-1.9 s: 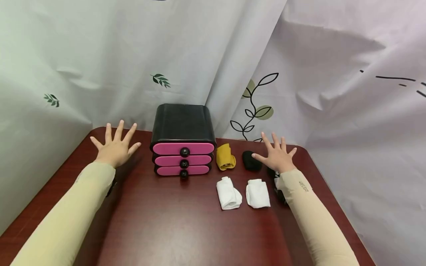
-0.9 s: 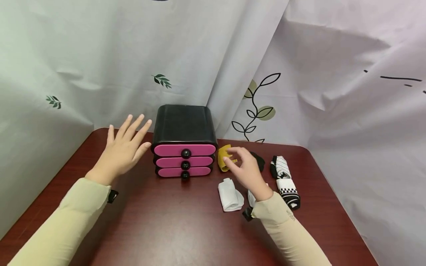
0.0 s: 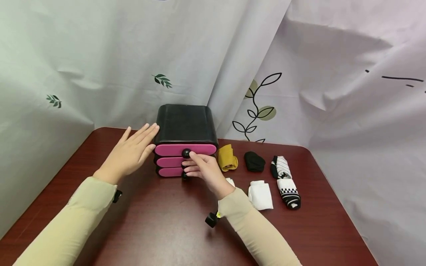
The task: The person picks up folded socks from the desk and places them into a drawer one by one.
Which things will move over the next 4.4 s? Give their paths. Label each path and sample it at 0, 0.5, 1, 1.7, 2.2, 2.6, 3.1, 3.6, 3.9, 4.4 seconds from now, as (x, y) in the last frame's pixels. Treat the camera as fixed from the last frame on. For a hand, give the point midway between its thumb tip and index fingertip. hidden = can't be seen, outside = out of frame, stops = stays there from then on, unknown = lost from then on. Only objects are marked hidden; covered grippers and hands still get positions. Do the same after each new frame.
pink drawer with black knob: (186, 150) (186, 150) (186, 156) (185, 164) (185, 174) stops
right hand: (182, 157) (181, 158) (181, 168) (180, 188) (179, 215) (180, 221) (199, 219) (226, 179) (233, 158) (230, 155)

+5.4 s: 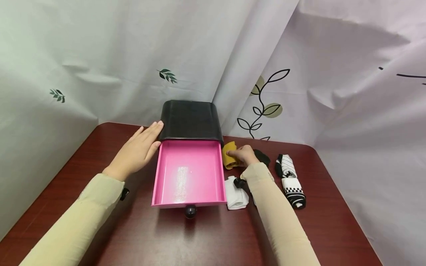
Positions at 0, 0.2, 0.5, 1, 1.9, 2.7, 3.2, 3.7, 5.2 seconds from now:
folded mustard yellow sock: (231, 155) (231, 155) (231, 156) (232, 152) (234, 147) (203, 158) (189, 168) (180, 172) (174, 176)
right hand: (228, 155) (229, 156) (229, 157) (232, 151) (237, 140) (202, 151) (188, 161) (181, 163) (198, 159)

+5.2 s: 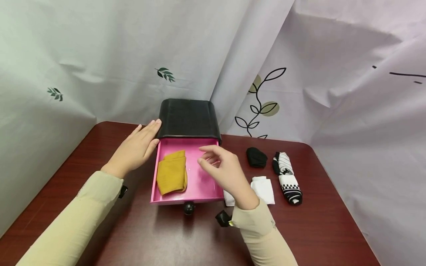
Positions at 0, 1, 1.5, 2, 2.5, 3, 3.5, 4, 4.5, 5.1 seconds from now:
folded white sock: (230, 197) (230, 197) (233, 190) (232, 189) (232, 185) (234, 176) (237, 164) (238, 154) (221, 157) (205, 168)
right hand: (196, 156) (232, 176) (234, 192) (232, 192) (231, 186) (234, 175) (238, 162) (241, 152) (222, 153) (204, 162)

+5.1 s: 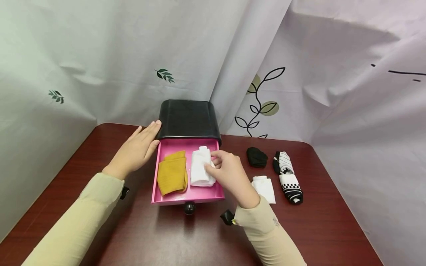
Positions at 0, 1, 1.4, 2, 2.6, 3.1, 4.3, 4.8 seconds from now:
pink drawer with black knob: (189, 172) (189, 172) (189, 172) (189, 172) (189, 172) (189, 172) (189, 167) (189, 163)
right hand: (203, 162) (205, 164) (206, 163) (209, 169) (204, 204) (188, 223) (181, 204) (181, 191)

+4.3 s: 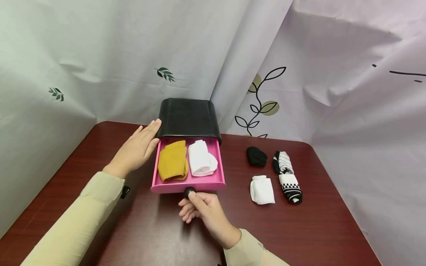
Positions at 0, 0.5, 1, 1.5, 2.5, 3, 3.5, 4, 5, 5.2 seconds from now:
pink drawer with black knob: (188, 166) (188, 162) (189, 157) (189, 153) (188, 145) stops
right hand: (180, 202) (180, 190) (180, 180) (182, 169) (181, 154) (182, 153) (185, 153) (190, 162) (183, 162) (183, 164)

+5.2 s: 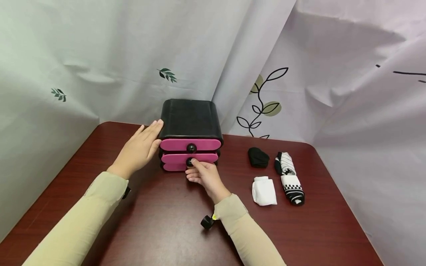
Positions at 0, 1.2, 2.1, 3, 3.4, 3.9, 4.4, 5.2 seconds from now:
pink drawer with black knob: (190, 158) (189, 171) (190, 181) stops
right hand: (185, 165) (186, 196) (185, 222) (221, 195) (250, 175) (265, 177) (267, 184) (262, 191)

